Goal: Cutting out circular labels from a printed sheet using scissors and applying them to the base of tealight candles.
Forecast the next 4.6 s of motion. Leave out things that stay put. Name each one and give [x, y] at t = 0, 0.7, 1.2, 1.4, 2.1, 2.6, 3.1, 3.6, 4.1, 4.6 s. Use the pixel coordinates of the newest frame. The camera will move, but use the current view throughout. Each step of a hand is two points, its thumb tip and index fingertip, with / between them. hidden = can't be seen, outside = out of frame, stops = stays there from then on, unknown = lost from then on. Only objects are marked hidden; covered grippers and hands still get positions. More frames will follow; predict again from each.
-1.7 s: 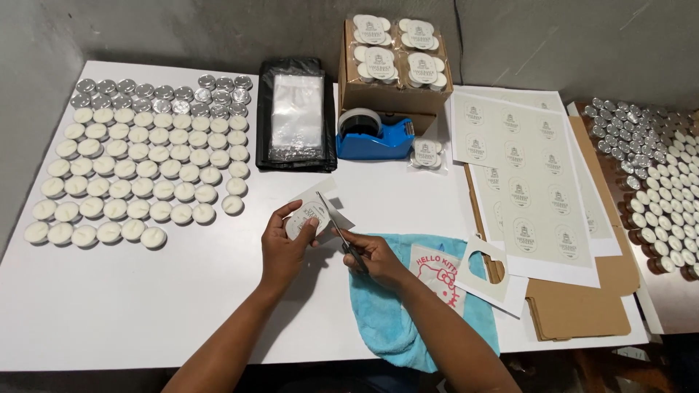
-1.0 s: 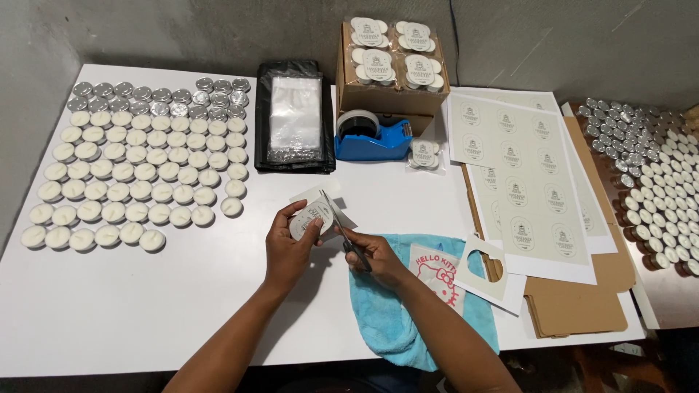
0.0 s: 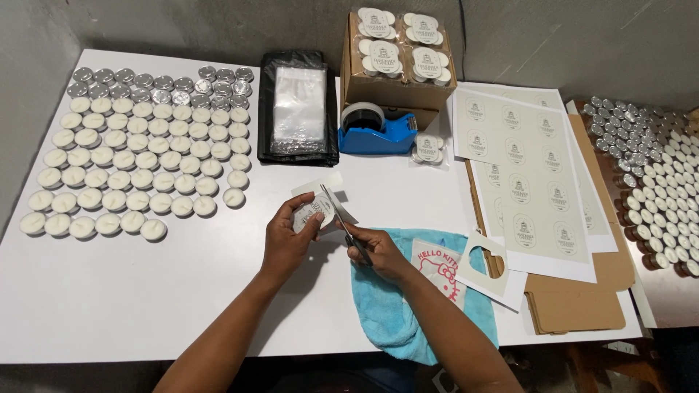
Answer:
left hand: [318, 217]/[310, 199] [317, 217]/[310, 199] [316, 218]/[310, 199] [315, 220]/[310, 200] [320, 220]/[317, 200] [314, 219]/[299, 189] [321, 217]/[301, 198] [323, 216]/[305, 195] [321, 219]/[304, 195] [323, 221]/[311, 195]

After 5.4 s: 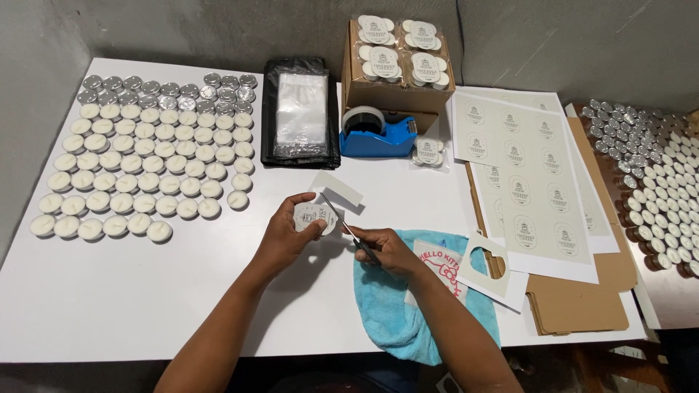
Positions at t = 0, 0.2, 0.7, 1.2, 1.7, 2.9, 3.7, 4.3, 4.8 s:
black-handled scissors: [353, 234] [353, 235] [355, 236] [359, 228] [340, 196] [508, 220] [504, 224] stops
oval printed label: [315, 218] [314, 219] [314, 221] [307, 217] [276, 221] [310, 216] [327, 226] [433, 172] [431, 176]
white label paper offcut: [343, 190] [341, 194] [341, 196] [336, 209] [319, 217] [471, 246] stops
left hand: [320, 227]/[311, 200] [321, 229]/[313, 200] [320, 229]/[313, 199] [315, 227]/[304, 198] [278, 228]/[269, 206] [306, 225]/[296, 202] [317, 236]/[303, 205] [292, 227]/[288, 212] [168, 244]/[147, 240]
right hand: [352, 255]/[341, 228] [354, 256]/[344, 230] [357, 256]/[346, 231] [360, 250]/[354, 226] [337, 223]/[341, 201] [510, 237]/[518, 221] [337, 236]/[335, 234] [439, 180]/[445, 175] [398, 225]/[398, 223]

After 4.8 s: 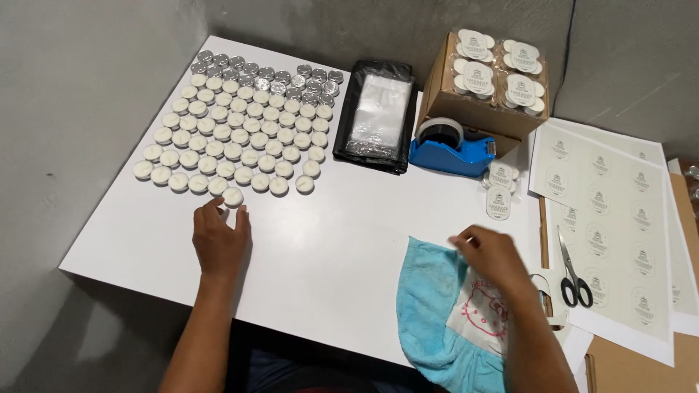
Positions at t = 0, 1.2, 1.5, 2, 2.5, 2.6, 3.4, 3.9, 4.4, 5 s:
blue Hello Kitty cloth: [464, 317] [464, 317] [464, 317] [455, 295] [443, 286] [442, 288] [440, 288] [442, 288] [442, 291] [453, 300]
white tealight candle: [233, 196] [292, 205] [351, 212] [380, 233] hidden hidden hidden hidden [379, 241] [386, 236]
left hand: [238, 210]/[222, 202] [295, 210]/[283, 200] [353, 224]/[347, 210] [386, 241]/[379, 232] [375, 255]/[374, 248] [380, 254]/[378, 248] [382, 255]/[381, 248] [379, 255]/[379, 250] [381, 250]/[380, 236] [389, 249]/[388, 229]
right hand: [456, 245]/[455, 243] [407, 258]/[417, 240] [410, 260]/[418, 243] [409, 242]/[405, 239] [380, 259]/[382, 239] [380, 258]/[383, 237] [379, 262]/[383, 235] [379, 260]/[382, 234] [389, 255]/[388, 236] [398, 265]/[395, 249]

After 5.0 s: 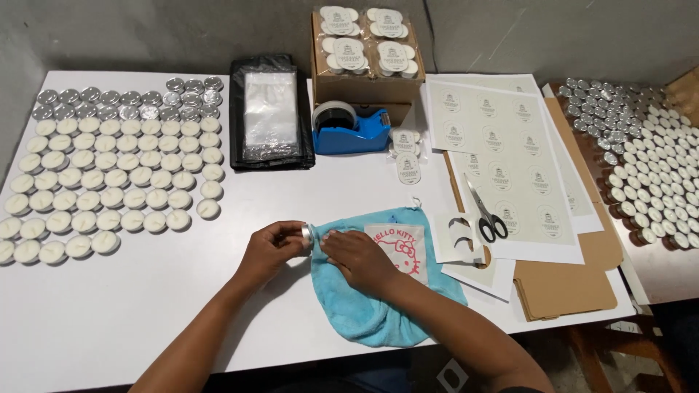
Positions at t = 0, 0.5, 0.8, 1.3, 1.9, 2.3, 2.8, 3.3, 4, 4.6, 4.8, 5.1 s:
blue Hello Kitty cloth: [383, 275] [399, 275] [402, 273] [412, 266] [410, 263] [388, 278] [388, 279] [397, 274] [405, 270] [404, 271] [394, 270] [378, 267]
white tealight candle: [307, 235] [355, 172] [368, 166] stops
white tealight candle: [106, 242] [106, 242] [106, 242] [106, 242] [106, 242] [106, 242] [106, 242] [121, 251] [258, 216] [293, 223] [305, 231] hidden
left hand: [311, 247]/[307, 227] [356, 180]/[348, 156] [369, 175]/[361, 150] [360, 180]/[352, 154] [257, 235]/[247, 216] [144, 246]/[120, 240] [123, 243]/[96, 235] [139, 251]/[106, 246] [263, 227]/[249, 209] [300, 236]/[293, 220] [310, 243]/[304, 228] [315, 245]/[311, 234]
right hand: [327, 259]/[319, 244] [346, 251]/[343, 241] [350, 249]/[346, 240] [377, 225]/[373, 220] [372, 228]/[368, 222] [339, 262]/[329, 251] [339, 264]/[330, 253] [354, 250]/[346, 239] [360, 238]/[358, 230] [357, 231]/[352, 223] [346, 237]/[343, 227] [326, 240]/[322, 230]

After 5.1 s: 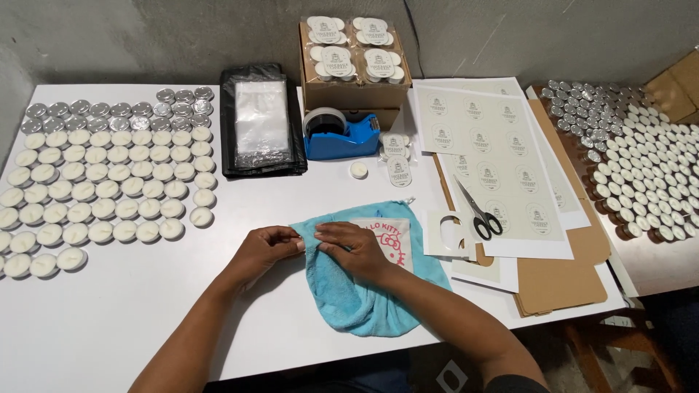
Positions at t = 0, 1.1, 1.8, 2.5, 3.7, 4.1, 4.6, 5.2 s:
blue Hello Kitty cloth: [371, 267] [367, 266] [366, 267] [372, 267] [417, 264] [418, 265] [413, 266] [409, 256]
white tealight candle: hidden hidden hidden [301, 234] [339, 175] stops
left hand: [308, 249]/[303, 238] [310, 255]/[307, 247] [308, 250]/[304, 246] [305, 241]/[302, 231] [340, 184]/[330, 163] [340, 185]/[330, 165] [273, 231]/[265, 214] [117, 269]/[96, 263]
right hand: [319, 243]/[315, 233] [308, 258]/[301, 237] [304, 256]/[298, 234] [315, 249]/[311, 233] [384, 236]/[380, 236] [385, 235]/[382, 237] [382, 237]/[376, 234] [383, 237]/[373, 226]

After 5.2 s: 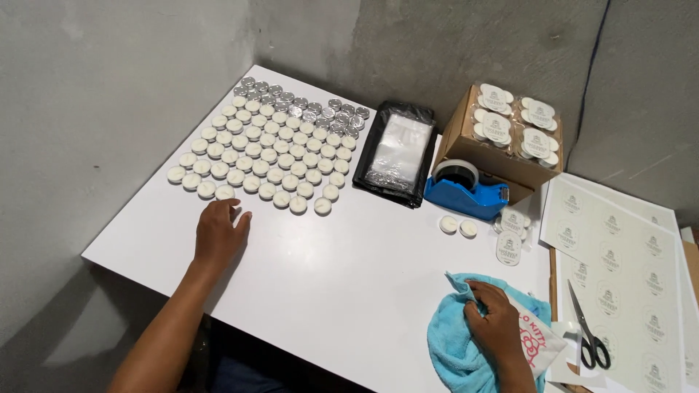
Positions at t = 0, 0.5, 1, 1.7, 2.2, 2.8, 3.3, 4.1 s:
blue Hello Kitty cloth: [490, 337] [489, 327] [491, 328] [491, 348] [493, 347] [480, 342] [463, 334] [454, 328]
white tealight candle: [225, 193] [225, 193] [226, 194] [263, 217] [326, 227] [369, 238] [389, 257] hidden
left hand: [247, 217]/[236, 206] [238, 200]/[214, 181] [236, 199]/[218, 186] [270, 221]/[254, 210] [329, 239]/[318, 221] [369, 248]/[364, 231] [390, 271]/[385, 254] [395, 284]/[391, 275]
right hand: [471, 305]/[464, 288] [471, 304]/[466, 285] [471, 303]/[463, 287] [470, 301]/[461, 296] [468, 300]/[461, 294] [448, 293]/[445, 281] [430, 284]/[422, 271] [403, 289]/[402, 270]

